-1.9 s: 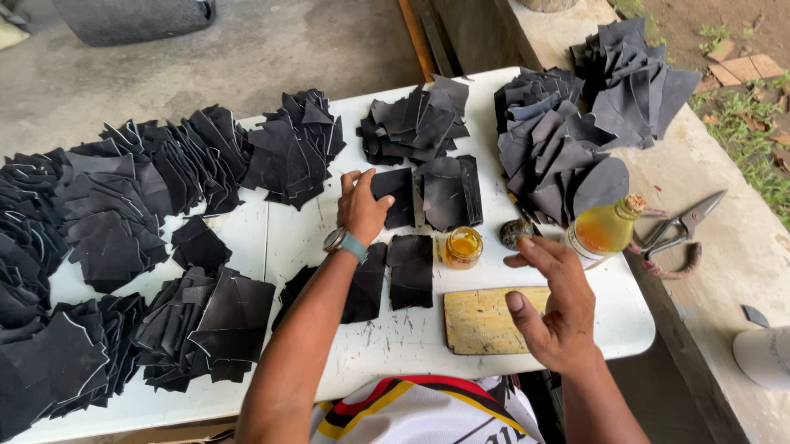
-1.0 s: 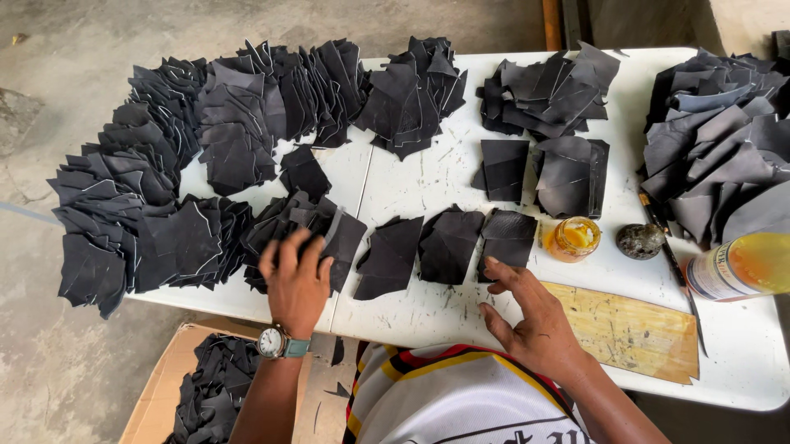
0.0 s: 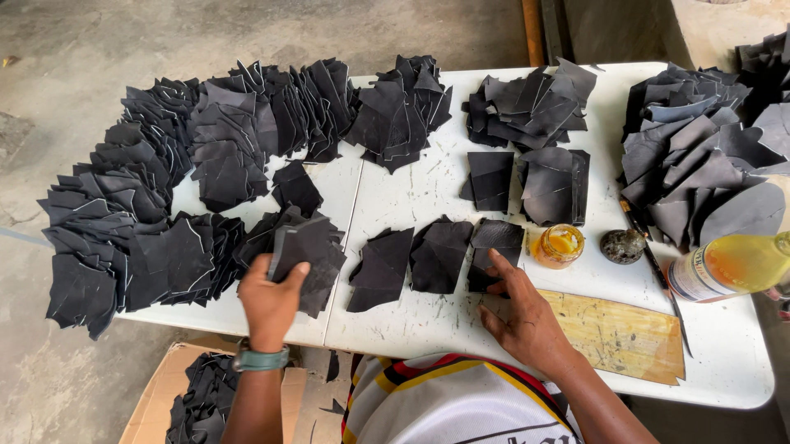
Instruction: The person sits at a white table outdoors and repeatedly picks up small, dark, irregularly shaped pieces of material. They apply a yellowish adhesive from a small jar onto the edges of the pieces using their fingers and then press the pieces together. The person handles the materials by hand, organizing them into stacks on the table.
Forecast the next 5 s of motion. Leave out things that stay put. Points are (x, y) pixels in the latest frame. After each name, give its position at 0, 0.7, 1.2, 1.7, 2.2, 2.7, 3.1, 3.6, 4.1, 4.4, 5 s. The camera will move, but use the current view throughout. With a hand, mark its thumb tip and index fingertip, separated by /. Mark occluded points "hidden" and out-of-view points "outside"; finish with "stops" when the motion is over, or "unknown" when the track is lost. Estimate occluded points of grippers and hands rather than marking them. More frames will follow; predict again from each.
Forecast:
stack of black leather pieces: (309, 257) (442, 265) (453, 267) (494, 318) (485, 337) (474, 278) (478, 264) (492, 287) (486, 283) (488, 286) (478, 271)
left hand: (304, 267)/(293, 261) (428, 267)/(429, 255) (439, 264)/(430, 255) (446, 330)/(451, 330) (454, 355)/(453, 353) (465, 292)/(471, 277) (464, 272)/(466, 245) (477, 292)/(485, 258) (473, 290)/(478, 256) (473, 290)/(480, 257) (463, 280)/(462, 256)
right hand: (482, 314)/(493, 249) (476, 271)/(502, 219) (479, 277)/(510, 219) (542, 273)/(562, 226) (543, 267)/(545, 247) (546, 272)/(547, 250) (569, 283)/(563, 246) (532, 295)/(532, 241) (535, 296)/(539, 246) (522, 306)/(522, 251) (567, 260)/(562, 239)

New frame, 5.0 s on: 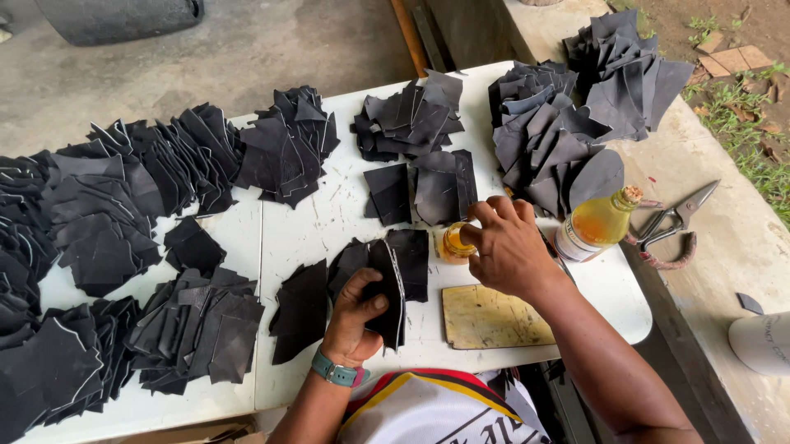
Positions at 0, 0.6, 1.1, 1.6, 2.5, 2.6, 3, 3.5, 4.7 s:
stack of black leather pieces: (386, 292) (387, 279) (386, 275) (377, 269) (375, 266) (374, 265) (375, 267) (388, 303) (382, 287)
left hand: (384, 301)/(379, 276) (388, 298)/(375, 270) (386, 293)/(374, 265) (375, 287)/(358, 260) (380, 293)/(365, 264) (378, 294)/(366, 265) (382, 294)/(372, 262) (383, 322)/(385, 282) (380, 309)/(376, 269)
right hand: (472, 258)/(465, 239) (454, 330)/(435, 273) (434, 345)/(418, 290) (420, 313)/(421, 259) (421, 349)/(416, 300) (418, 344)/(415, 294) (423, 361)/(408, 311) (422, 337)/(403, 289) (421, 328)/(420, 290)

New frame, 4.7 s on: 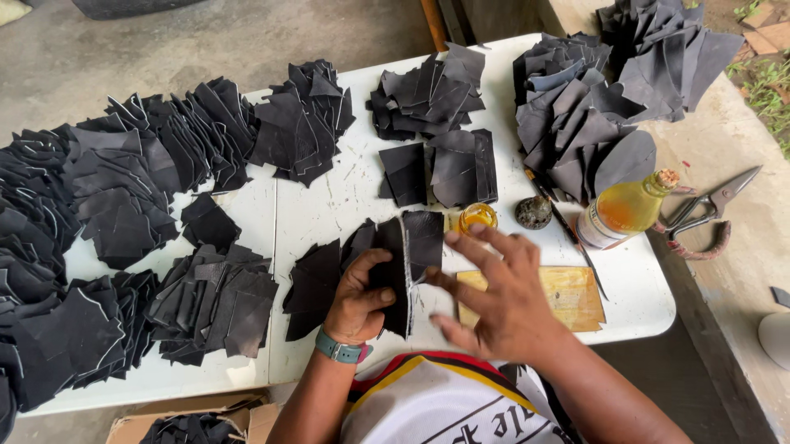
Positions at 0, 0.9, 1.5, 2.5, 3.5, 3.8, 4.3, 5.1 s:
stack of black leather pieces: (395, 274) (400, 266) (394, 262) (403, 306) (356, 185) (359, 183) (353, 192) (353, 192)
left hand: (392, 296)/(389, 256) (398, 286)/(392, 249) (395, 282)/(389, 246) (396, 321)/(399, 284) (357, 197)/(355, 169) (360, 197)/(358, 177) (280, 265)/(268, 239) (254, 324)/(221, 304)
right hand: (435, 317)/(434, 279) (455, 333)/(430, 283) (448, 365)/(429, 337) (450, 285)/(435, 234) (386, 229)/(404, 171) (374, 223)/(399, 175) (404, 269)/(404, 194) (353, 316)/(338, 241)

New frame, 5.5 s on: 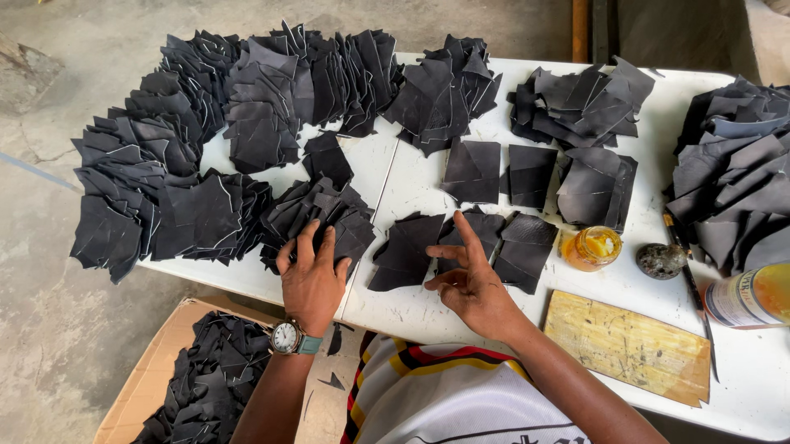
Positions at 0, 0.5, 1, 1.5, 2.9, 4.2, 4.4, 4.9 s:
stack of black leather pieces: hidden hidden (359, 240) (466, 244) (514, 255) (520, 317) (515, 306) (533, 298)
left hand: (350, 259)/(331, 228) (357, 261)/(321, 221) (356, 264)/(344, 257) (469, 250)/(460, 230) (504, 266)/(488, 215) (492, 327)/(508, 330) (513, 315)/(531, 296) (530, 301)/(544, 266)
right hand: (448, 289)/(462, 214) (452, 291)/(464, 215) (449, 293)/(457, 219) (498, 272)/(553, 204) (540, 320)/(597, 260) (582, 281)/(587, 254) (609, 295)/(618, 256) (622, 345)/(608, 279)

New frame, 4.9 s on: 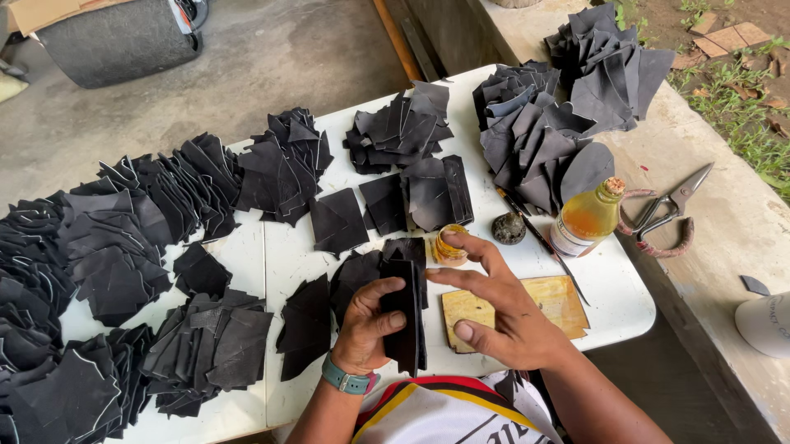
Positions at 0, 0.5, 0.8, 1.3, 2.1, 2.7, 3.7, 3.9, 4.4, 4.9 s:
stack of black leather pieces: (402, 314) (396, 316) (397, 321) (392, 314) (383, 318) (385, 299) (378, 295) (376, 296) (381, 298) (390, 315)
left hand: (401, 319)/(400, 283) (395, 316)/(395, 284) (393, 320)/(397, 289) (389, 312)/(389, 283) (379, 319)/(378, 288) (381, 304)/(378, 269) (377, 300)/(371, 266) (372, 299)/(369, 266) (378, 303)/(374, 271) (384, 317)/(385, 283)
right hand: (455, 329)/(431, 277) (437, 330)/(422, 282) (437, 312)/(428, 256) (434, 351)/(416, 312) (464, 258)/(456, 245) (439, 378)/(401, 328) (417, 371)/(386, 330) (417, 387)/(390, 352) (411, 340)/(390, 307) (415, 341)/(396, 307)

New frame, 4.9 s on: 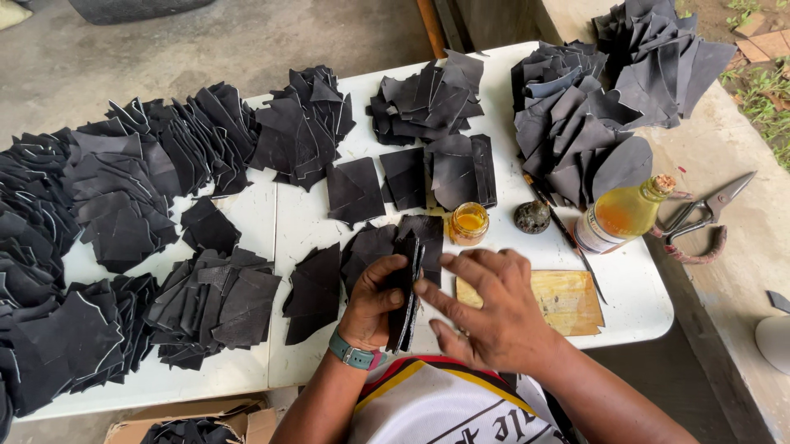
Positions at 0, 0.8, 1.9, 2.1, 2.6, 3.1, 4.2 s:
stack of black leather pieces: (405, 292) (405, 298) (399, 283) (398, 283) (415, 292) (410, 287) (402, 273)
left hand: (399, 294)/(402, 260) (402, 301)/(406, 269) (395, 286)/(394, 256) (394, 284)/(393, 254) (413, 294)/(416, 264) (406, 290)/(409, 259) (399, 277)/(398, 246)
right hand: (434, 321)/(420, 285) (441, 315)/(423, 275) (457, 246)/(465, 223) (461, 249)/(464, 225) (478, 315)/(447, 264) (454, 323)/(428, 284) (436, 363)/(416, 328)

